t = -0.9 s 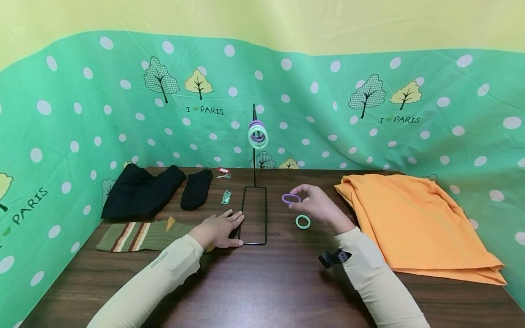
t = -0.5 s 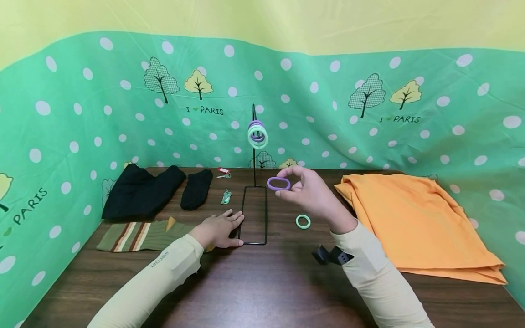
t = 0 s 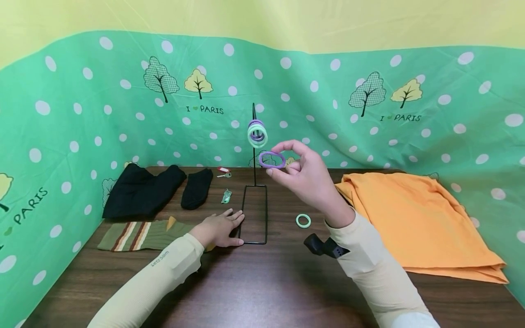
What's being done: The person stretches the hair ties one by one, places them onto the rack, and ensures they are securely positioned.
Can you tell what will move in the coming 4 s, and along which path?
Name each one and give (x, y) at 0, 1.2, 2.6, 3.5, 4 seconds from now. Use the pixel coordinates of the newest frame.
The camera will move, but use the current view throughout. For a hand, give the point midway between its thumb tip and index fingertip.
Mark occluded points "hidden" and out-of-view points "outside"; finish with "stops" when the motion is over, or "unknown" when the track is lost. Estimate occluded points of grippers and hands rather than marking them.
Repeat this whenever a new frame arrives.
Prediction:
purple hair tie: (272, 159) (258, 138) stops
right hand: (279, 163) (269, 142) (301, 178) (306, 200) (310, 212)

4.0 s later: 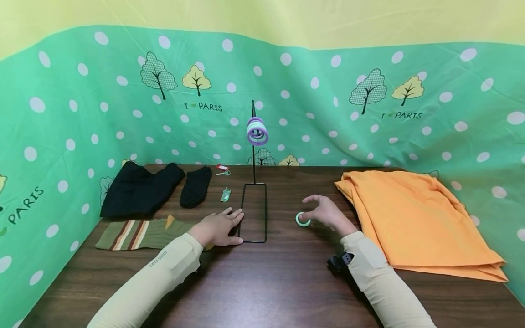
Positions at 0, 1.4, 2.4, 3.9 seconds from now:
mint green hair tie: (303, 220) (299, 218) (275, 195) (261, 139)
right hand: (310, 210) (309, 220) (284, 199) (270, 140)

